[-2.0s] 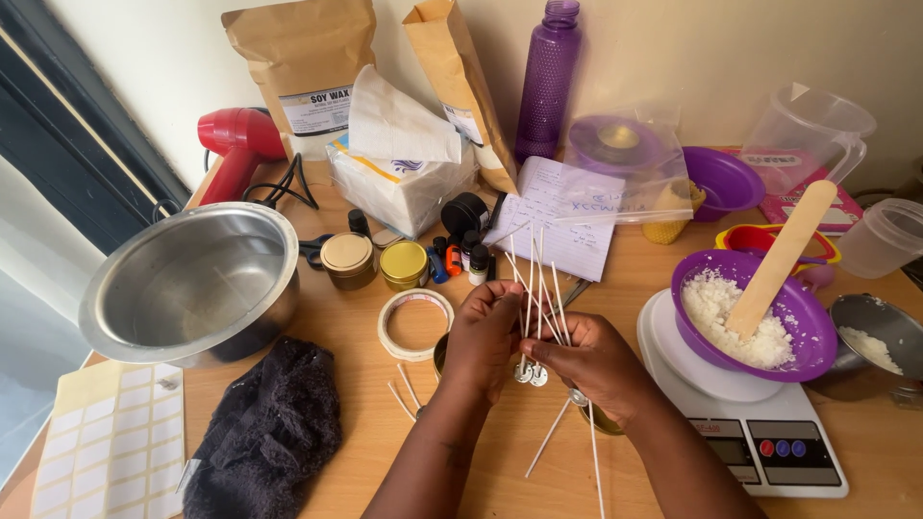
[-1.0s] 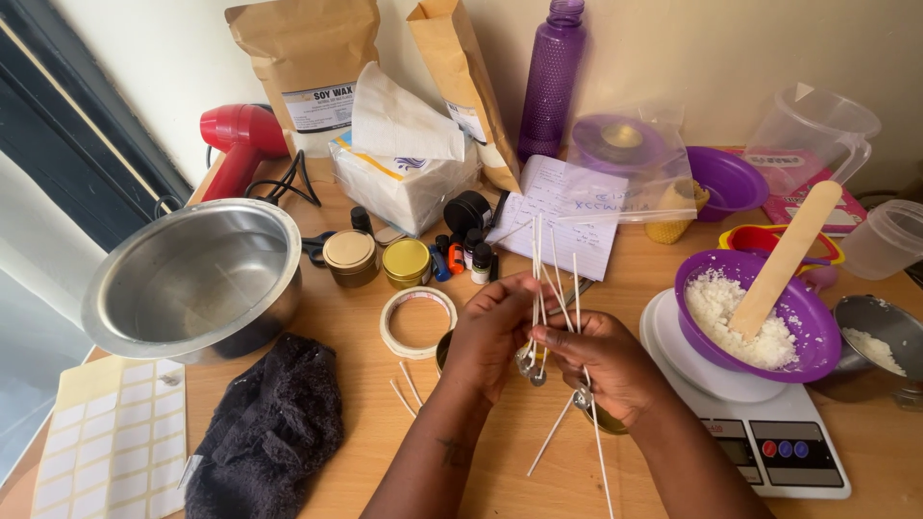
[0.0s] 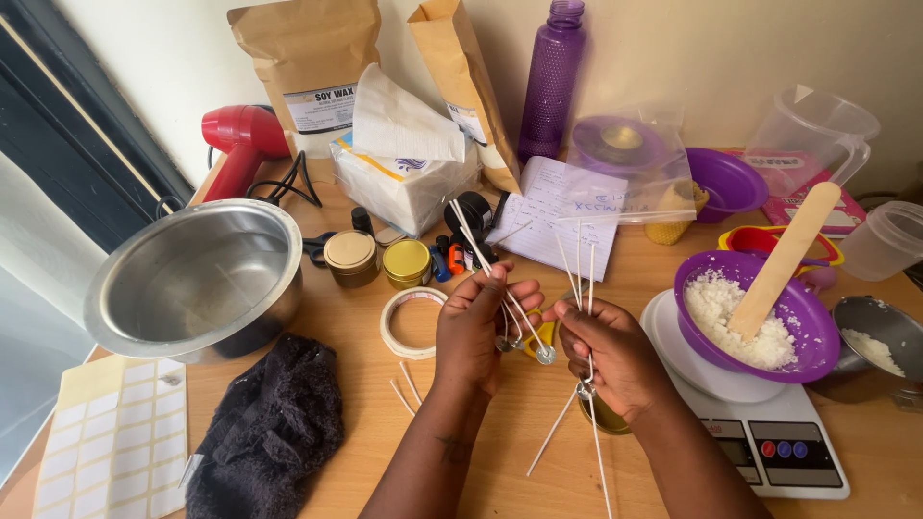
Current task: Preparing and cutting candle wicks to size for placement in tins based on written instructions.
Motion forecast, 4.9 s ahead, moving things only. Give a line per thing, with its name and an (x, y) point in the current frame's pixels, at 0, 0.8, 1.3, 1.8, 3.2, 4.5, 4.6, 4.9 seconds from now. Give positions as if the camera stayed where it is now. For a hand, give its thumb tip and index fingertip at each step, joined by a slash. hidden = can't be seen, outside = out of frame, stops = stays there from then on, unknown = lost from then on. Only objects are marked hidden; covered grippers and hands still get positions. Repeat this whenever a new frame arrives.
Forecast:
bunch of long white candle wicks: (505, 293) (503, 285) (513, 290) (535, 302) (522, 303) (530, 314) (533, 314) (547, 324)
long white wick with metal tab: (598, 451) (565, 479) stops
left hand: (500, 271)/(513, 267) (506, 274)/(515, 269) (525, 281)/(530, 279) (547, 296)/(551, 294) (519, 294)/(539, 294) (527, 295)/(540, 309) (532, 297)/(544, 312) (550, 294)/(566, 323)
right hand: (558, 309)/(551, 314) (553, 308)/(540, 318) (575, 298)/(555, 298) (545, 311)/(549, 309) (577, 291)/(565, 293) (634, 275)/(611, 283) (623, 274)/(600, 285) (595, 286)/(578, 293)

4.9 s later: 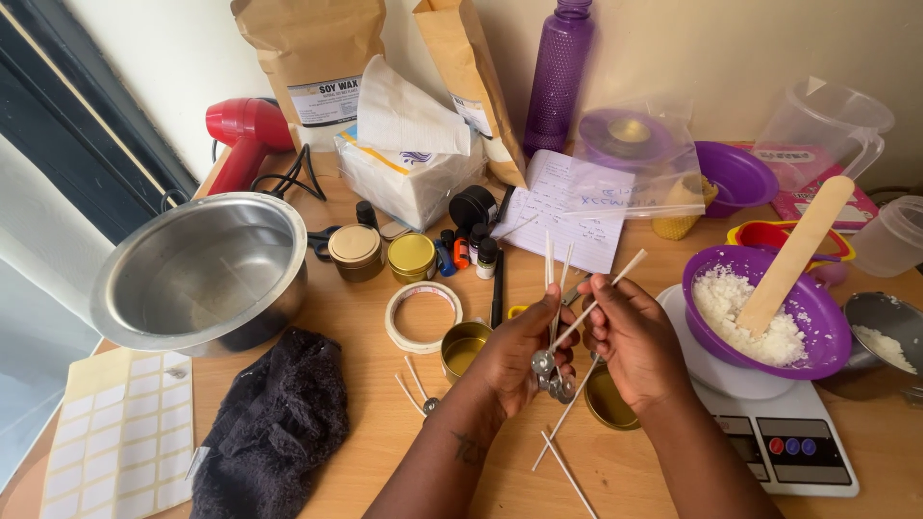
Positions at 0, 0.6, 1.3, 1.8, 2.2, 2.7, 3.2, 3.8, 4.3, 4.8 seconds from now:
bunch of long white candle wicks: (552, 320) (520, 286) (557, 323) (541, 309) (507, 288) (541, 299) (517, 287) (484, 267) (504, 246) (501, 286)
long white wick with metal tab: (565, 415) (565, 415) (565, 415) (565, 415) (557, 429) (584, 324) hidden hidden hidden hidden
long white wick with metal tab: (571, 476) (571, 476) (584, 331) hidden hidden hidden hidden hidden hidden hidden
left hand: (555, 289)/(571, 319) (529, 282)/(539, 280) (562, 315)/(576, 317) (545, 295)/(560, 301) (512, 266)/(521, 288) (547, 275)/(556, 303) (525, 267)/(532, 292) (473, 257)/(490, 272) (523, 274)/(485, 244) (484, 313)/(501, 289)
right hand: (601, 281)/(583, 288) (565, 427)/(598, 448) (585, 330)/(588, 327) (571, 283)/(572, 278) (579, 415)/(559, 411) (579, 323)/(586, 294) (558, 253)/(561, 244) (520, 288)/(504, 278) (530, 290)/(527, 304) (522, 318)/(512, 324)

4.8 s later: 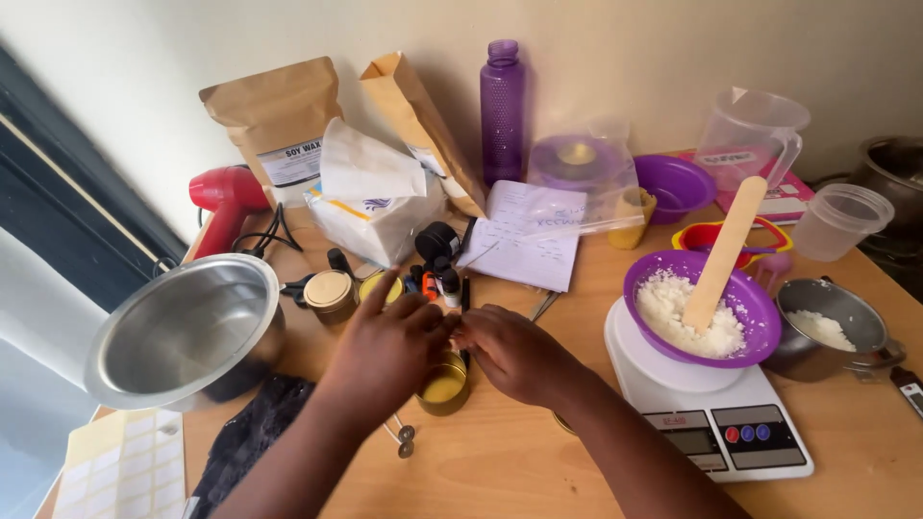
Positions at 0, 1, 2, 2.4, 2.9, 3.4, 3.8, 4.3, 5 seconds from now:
bunch of long white candle wicks: (450, 317) (325, 381) (343, 361) (348, 373) (341, 393) stops
short trimmed wick with metal tab: (401, 424) (401, 424) (401, 424) (401, 424) (401, 424) (401, 424) (401, 424) (401, 424) (433, 375)
short trimmed wick with metal tab: (395, 437) (395, 437) (395, 437) (395, 437) (395, 437) (395, 437) (395, 437) (390, 424) (387, 401)
left hand: (438, 344)/(451, 320) (309, 428)/(311, 417) (337, 406)/(342, 410) (371, 400)/(330, 377) (432, 444)/(403, 390) (414, 441)/(390, 423) (408, 452)/(401, 455) (412, 457)/(418, 454) (389, 431)/(396, 425)
right hand: (473, 344)/(464, 351) (497, 311)/(486, 290) (481, 314)/(473, 312) (463, 334)/(462, 320) (441, 413)/(415, 358) (444, 412)/(449, 401) (440, 425)/(447, 415) (442, 360)/(438, 349) (427, 383)/(423, 381)

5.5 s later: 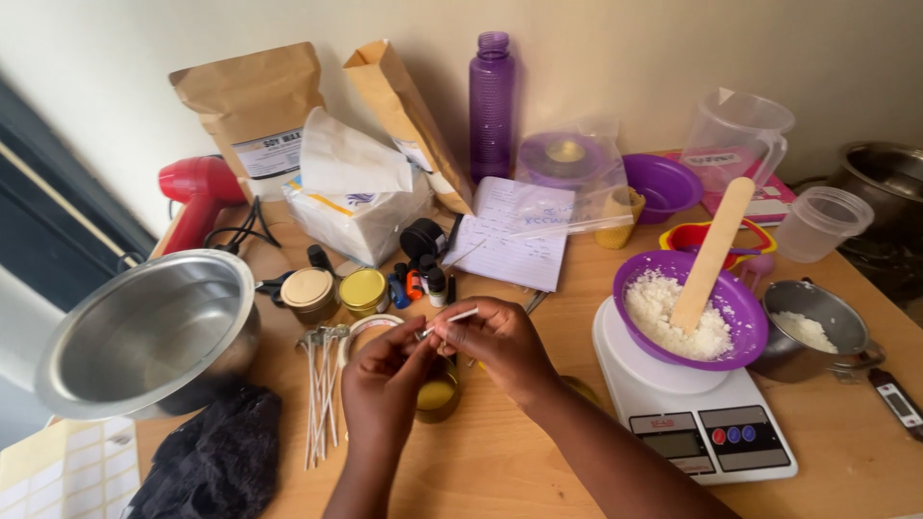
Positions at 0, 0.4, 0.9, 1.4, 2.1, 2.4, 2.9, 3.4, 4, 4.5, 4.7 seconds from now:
short trimmed wick with metal tab: (450, 320) (457, 304) (440, 302) (441, 300) (444, 296) (445, 301) (461, 308) (471, 321) (470, 354) stops
left hand: (435, 340)/(428, 321) (439, 315)/(441, 302) (431, 317)/(421, 297) (426, 315)/(414, 294) (428, 316)/(414, 288) (428, 317)/(418, 293) (430, 318)/(454, 323) (297, 302)/(366, 326) (317, 306)/(368, 355) (352, 309)/(385, 371) (363, 309)/(387, 370)
right hand: (443, 326)/(439, 321) (466, 302)/(465, 291) (469, 300)/(470, 292) (476, 294)/(473, 292) (477, 290)/(474, 283) (482, 290)/(478, 289) (455, 315)/(455, 296) (472, 316)/(471, 316) (467, 319)/(462, 313) (460, 310)/(458, 301) (467, 306)/(464, 294)

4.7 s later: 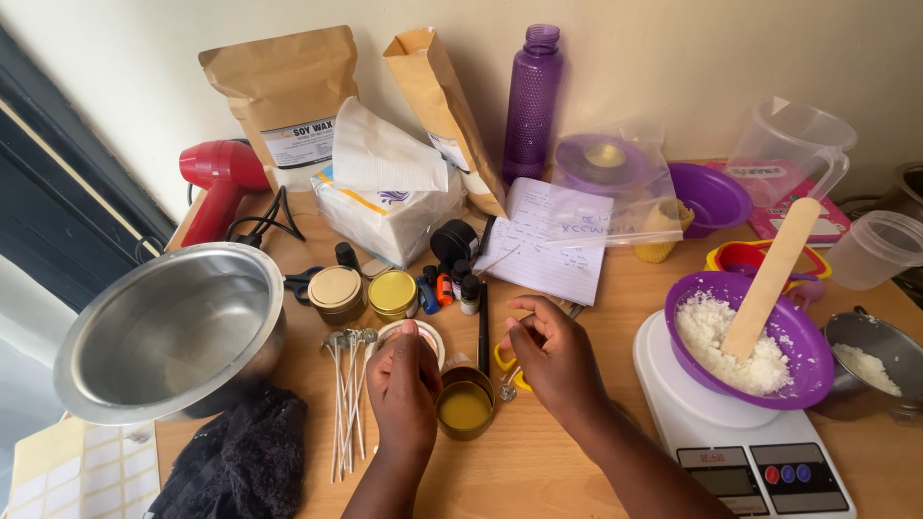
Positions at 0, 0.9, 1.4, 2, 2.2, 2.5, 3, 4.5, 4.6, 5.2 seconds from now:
notebook with handwritten instructions: (548, 239) (548, 222) (551, 235) (569, 215) (573, 225) (567, 231) (566, 270) (341, 210) (332, 205) (387, 177)
left hand: (408, 326)/(430, 393) (516, 261)/(526, 278) (549, 295)/(558, 259) (527, 218)/(505, 184) (528, 176)/(499, 187) (515, 199)/(540, 219) (508, 287)/(538, 250) (221, 239)/(281, 211) (278, 221)/(278, 212) (322, 188)/(295, 189)
right hand: (511, 324)/(506, 309) (568, 280)/(587, 263) (575, 268)/(601, 273) (618, 243)/(619, 231) (641, 226)/(642, 218) (643, 239)/(645, 237) (631, 268)/(599, 256) (380, 205)/(383, 192) (378, 204)/(384, 188) (408, 186)/(421, 176)

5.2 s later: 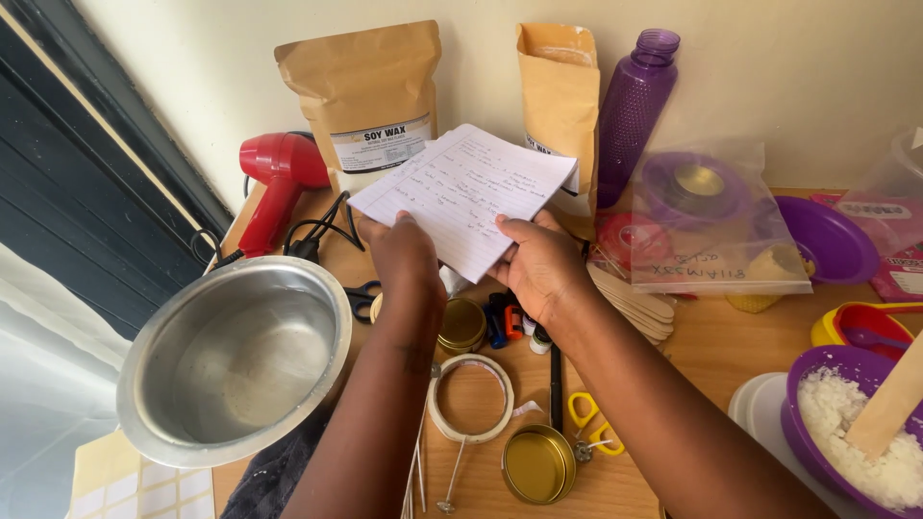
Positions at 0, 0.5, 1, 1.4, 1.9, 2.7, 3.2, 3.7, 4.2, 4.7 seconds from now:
clear zip bag with writing: (712, 223) (712, 223) (712, 223) (714, 225) (707, 228) (707, 198) (713, 205) stops
left hand: (400, 210)/(366, 205) (399, 201)/(371, 192) (412, 208)/(368, 205) (470, 226)/(415, 200) (539, 332)/(501, 286) (594, 377)/(598, 344) (600, 392)/(606, 362) (613, 412)/(618, 379) (617, 415)/(620, 384) (632, 430)/(634, 398)
right hand: (495, 215)/(505, 200) (498, 219)/(501, 231) (521, 236)/(517, 249) (646, 270)/(644, 266) (684, 297)/(689, 273) (591, 255)/(660, 227) (593, 251)/(659, 232) (594, 252)/(650, 215) (603, 254)/(664, 221) (614, 253)/(678, 223)

